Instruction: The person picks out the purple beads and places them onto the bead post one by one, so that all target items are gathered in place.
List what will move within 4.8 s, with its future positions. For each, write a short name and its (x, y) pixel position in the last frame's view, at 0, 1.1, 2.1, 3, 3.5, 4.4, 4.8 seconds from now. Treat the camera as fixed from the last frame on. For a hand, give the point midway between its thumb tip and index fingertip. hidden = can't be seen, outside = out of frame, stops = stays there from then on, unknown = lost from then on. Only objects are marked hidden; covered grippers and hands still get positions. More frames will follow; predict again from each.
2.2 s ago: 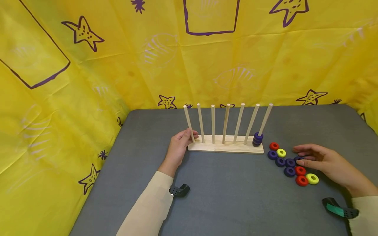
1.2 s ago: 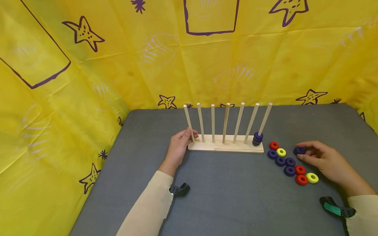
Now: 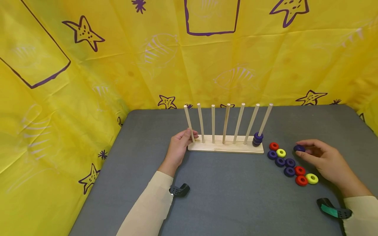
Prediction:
purple bead: (299, 149) (289, 146) (283, 127) (278, 108) (275, 104) (270, 108) (259, 133)
right hand: (298, 150) (286, 147) (282, 131) (276, 110) (273, 106) (266, 109) (265, 111)

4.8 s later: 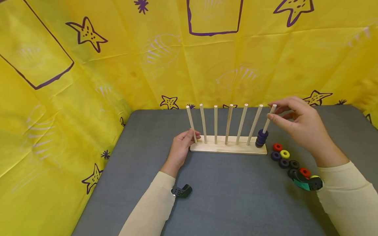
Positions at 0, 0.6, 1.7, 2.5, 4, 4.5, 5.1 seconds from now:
right hand: (269, 112) (271, 113) (284, 124) (298, 136) (291, 160) stops

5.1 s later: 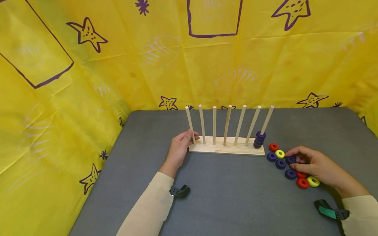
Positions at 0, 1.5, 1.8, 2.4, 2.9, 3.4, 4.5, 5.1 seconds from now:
purple bead: (291, 160) (295, 150) (295, 148) (297, 143) (295, 141) (286, 136) (279, 108) (275, 105)
right hand: (290, 162) (292, 152) (293, 149) (294, 145) (293, 143) (283, 139) (276, 110) (272, 106)

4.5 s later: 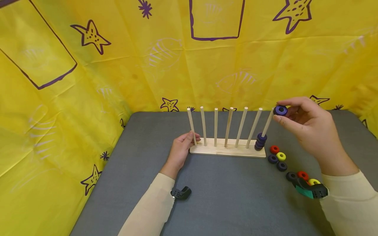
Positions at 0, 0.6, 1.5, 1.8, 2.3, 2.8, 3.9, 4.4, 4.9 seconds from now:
purple bead: (281, 110) (277, 107) (273, 112) (266, 128) (263, 134) stops
right hand: (278, 112) (273, 108) (270, 112) (270, 113) (272, 112) (282, 111) (292, 131) (290, 143) (288, 152)

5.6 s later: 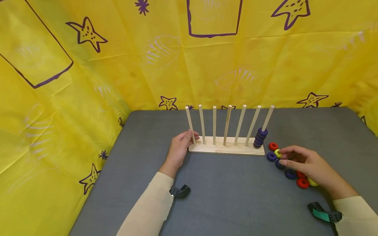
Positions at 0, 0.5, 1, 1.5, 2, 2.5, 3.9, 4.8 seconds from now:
purple bead: (281, 165) (282, 164) (283, 163) (283, 161) (285, 157) (288, 151) (288, 145) (281, 129)
right hand: (281, 158) (278, 162) (279, 162) (279, 162) (282, 158) (285, 153) (286, 148) (278, 133)

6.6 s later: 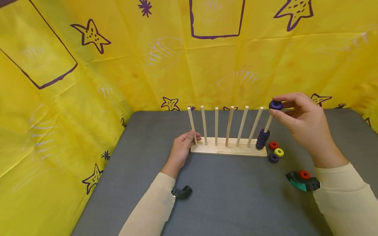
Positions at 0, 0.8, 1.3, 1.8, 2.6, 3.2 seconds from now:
purple bead: (276, 106) (266, 129) stops
right hand: (273, 106) (272, 111) (276, 110) (285, 110) (288, 127) (285, 141)

